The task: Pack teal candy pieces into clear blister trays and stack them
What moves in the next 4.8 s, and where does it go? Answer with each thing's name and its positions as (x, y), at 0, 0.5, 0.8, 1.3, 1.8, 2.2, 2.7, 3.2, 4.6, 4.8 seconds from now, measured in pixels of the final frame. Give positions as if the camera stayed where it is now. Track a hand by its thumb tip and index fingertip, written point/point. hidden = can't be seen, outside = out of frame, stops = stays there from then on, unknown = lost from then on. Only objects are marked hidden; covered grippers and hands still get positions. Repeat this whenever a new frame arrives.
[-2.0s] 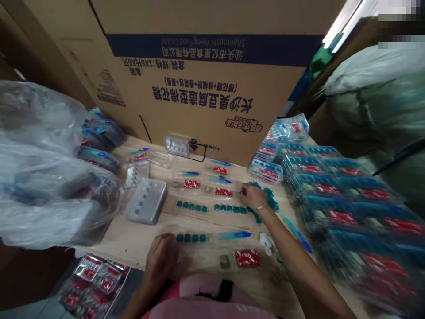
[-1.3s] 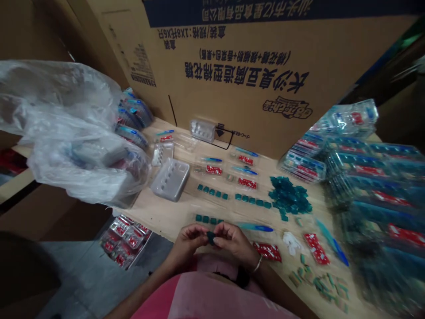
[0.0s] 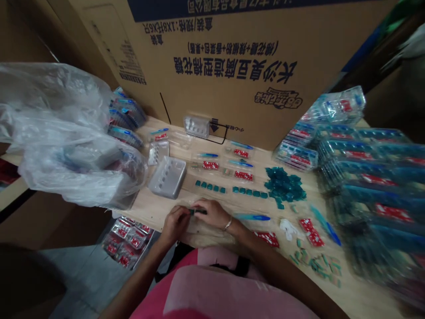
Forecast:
clear blister insert with teal candies: (201, 222) (201, 222) (208, 223) (213, 211) (254, 185) (242, 171) (246, 162) (240, 167) (243, 164) (247, 163)
clear blister insert with teal candies: (250, 198) (250, 198) (250, 198) (250, 198) (250, 198) (250, 198) (250, 198) (250, 198) (266, 190) (268, 189)
left hand: (188, 216)/(190, 218) (188, 226)/(192, 221) (204, 239)/(206, 209) (218, 224)/(206, 200) (229, 180)/(230, 173) (226, 181)/(229, 175) (225, 176)/(224, 173) (225, 167)/(226, 170) (262, 212)/(265, 209) (252, 161)/(251, 157)
right hand: (198, 215)/(194, 212) (220, 230)/(221, 235) (216, 237)/(216, 239) (212, 245)/(205, 214) (263, 189)/(258, 175) (251, 166)/(244, 158) (252, 158)/(245, 155) (239, 177)/(239, 170) (266, 195)/(262, 191) (274, 193)/(269, 188)

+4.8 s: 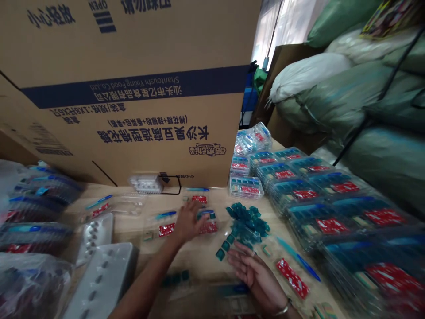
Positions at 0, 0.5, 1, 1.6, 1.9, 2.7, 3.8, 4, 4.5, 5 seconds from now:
clear blister insert with teal candies: (205, 221) (208, 241) (202, 242) stops
clear blister insert with teal candies: (235, 247) (233, 217) (202, 208) (205, 204) stops
clear blister insert with teal candies: (175, 285) (175, 285) (175, 285) (175, 285) (175, 285) (165, 318) (176, 311) outside (158, 221) (154, 230)
clear tray with red sachet: (205, 225) (206, 247) stops
clear tray with red sachet: (162, 226) (162, 226) (162, 226) (162, 226) (162, 226) (162, 226) (162, 226) (162, 226) (162, 226) (157, 234)
left hand: (208, 218)/(207, 211) (201, 228)/(200, 214) (188, 211)/(188, 208) (177, 258)/(177, 256) outside/(221, 295) outside/(162, 279) (153, 308)/(157, 301) (162, 309)/(167, 305) (136, 242)/(135, 232) (147, 240)/(145, 229)
right hand: (240, 257)/(235, 245) (237, 221)/(229, 215) (199, 220)/(197, 207) (226, 229)/(223, 230) outside (204, 302)/(202, 305) (200, 265)/(193, 263) (189, 294)/(180, 286) (168, 218)/(161, 217) (164, 246)/(159, 226)

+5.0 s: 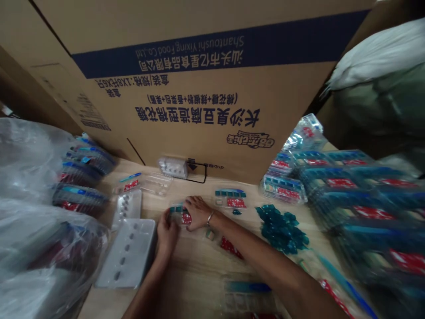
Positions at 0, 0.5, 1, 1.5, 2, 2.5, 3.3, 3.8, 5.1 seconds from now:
clear blister insert with teal candies: (181, 214) (223, 197) (229, 190) (225, 229) (283, 194) (283, 180) (290, 178) stops
clear tray with red sachet: (182, 217) (225, 199) (230, 193) (226, 233) (284, 198) (282, 182) (290, 181) stops
thin stack of empty blister inserts: (127, 208) (127, 208) (127, 208) (127, 208) (127, 208) (127, 208) (127, 208) (127, 208) (143, 213)
teal candy piece: (236, 212) (236, 212) (236, 212) (236, 212) (236, 212) (236, 212) (236, 212) (239, 220) hidden
left hand: (173, 221)/(171, 210) (218, 198)/(212, 188) (218, 194)/(213, 185) (216, 230)/(211, 219) (279, 197)/(269, 190) (280, 178)/(274, 178) (219, 261)/(217, 249) (212, 296)/(215, 280) (160, 230)/(153, 220)
right hand: (189, 230)/(184, 210) (235, 213)/(228, 194) (247, 195)/(246, 187) (243, 241)/(241, 226) (303, 200)/(310, 187) (289, 200)/(294, 180) (275, 235)/(272, 220) (239, 224)/(234, 223) unknown

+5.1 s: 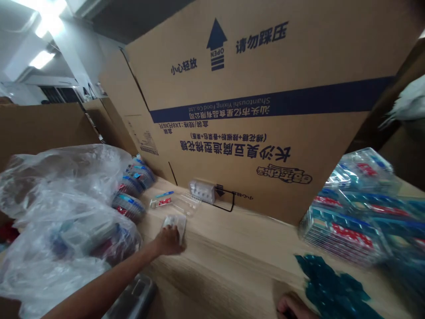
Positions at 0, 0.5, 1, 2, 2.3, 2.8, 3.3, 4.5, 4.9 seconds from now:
thin stack of empty blister inserts: (174, 227) (234, 267) (234, 267) (217, 264) stops
single clear blister insert: hidden hidden hidden (274, 272) (292, 301) (285, 305) (263, 268) (286, 290) (286, 290)
teal candy piece: hidden hidden hidden (315, 295) (299, 292) (301, 305) (302, 295) (295, 297) (293, 295)
left hand: (186, 248)/(181, 236) (239, 290)/(229, 268) (237, 279)/(230, 267) (267, 284)/(271, 288) (301, 296)/(293, 288) (281, 291)/(293, 290) (257, 262)/(257, 255) (275, 303)/(282, 307) (280, 304)/(284, 305)

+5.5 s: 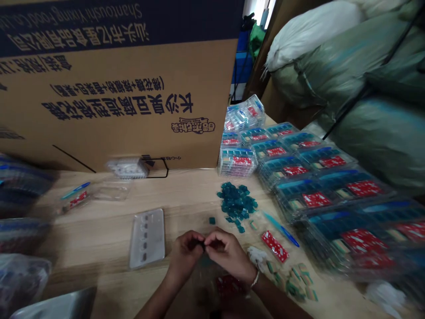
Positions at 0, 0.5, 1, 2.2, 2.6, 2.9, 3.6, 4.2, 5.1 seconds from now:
teal candy piece: (203, 244) (204, 222) hidden (203, 220) stops
teal candy piece: hidden hidden (215, 197) (205, 250) (195, 276) (191, 268) (193, 263) (191, 266) (193, 220)
left hand: (205, 246)/(205, 242) (196, 233)/(200, 234) (204, 213)/(206, 208) (209, 261)/(203, 257) (210, 279)/(197, 267) (204, 272)/(188, 274) (201, 257)/(198, 243) (193, 258)/(192, 245) (188, 222)/(191, 216)
right hand: (207, 246)/(205, 244) (204, 224)/(203, 225) (212, 202)/(209, 201) (206, 255)/(210, 252) (205, 270)/(209, 264) (198, 259)/(202, 256) (198, 254)/(203, 251) (198, 262)/(203, 257) (196, 222)/(195, 222)

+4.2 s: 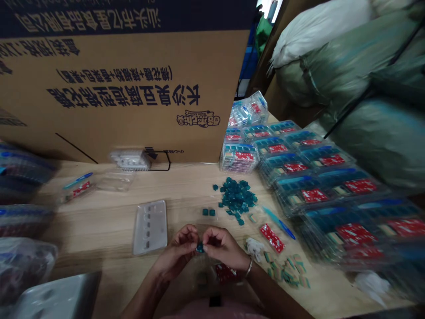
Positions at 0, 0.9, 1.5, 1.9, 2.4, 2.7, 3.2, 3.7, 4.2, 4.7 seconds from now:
teal candy piece: (200, 247) (197, 209) (200, 210) (200, 210) (200, 210) (200, 210) (200, 210) (200, 210) (200, 210) hidden
teal candy piece: hidden hidden (228, 208) (209, 232) (195, 224) (191, 210) (193, 211) (195, 213) (195, 213) hidden
teal candy piece: hidden hidden hidden hidden hidden hidden hidden (224, 188) (223, 188) (194, 214)
left hand: (196, 245)/(195, 234) (190, 213)/(194, 208) (199, 214)/(203, 211) (208, 231)/(205, 224) (192, 219)/(187, 208) (181, 216)/(184, 210) (185, 216)/(191, 207) (194, 216)/(199, 217) (194, 218)/(198, 214) (197, 220)/(195, 214)
right hand: (200, 249)/(205, 245) (198, 213)/(197, 213) (223, 208)/(222, 209) (212, 235)/(214, 234) (194, 224)/(193, 222) (191, 213)/(190, 212) (188, 217)/(187, 213) (229, 186)/(223, 186) (228, 185)/(223, 186) (197, 214)/(194, 214)

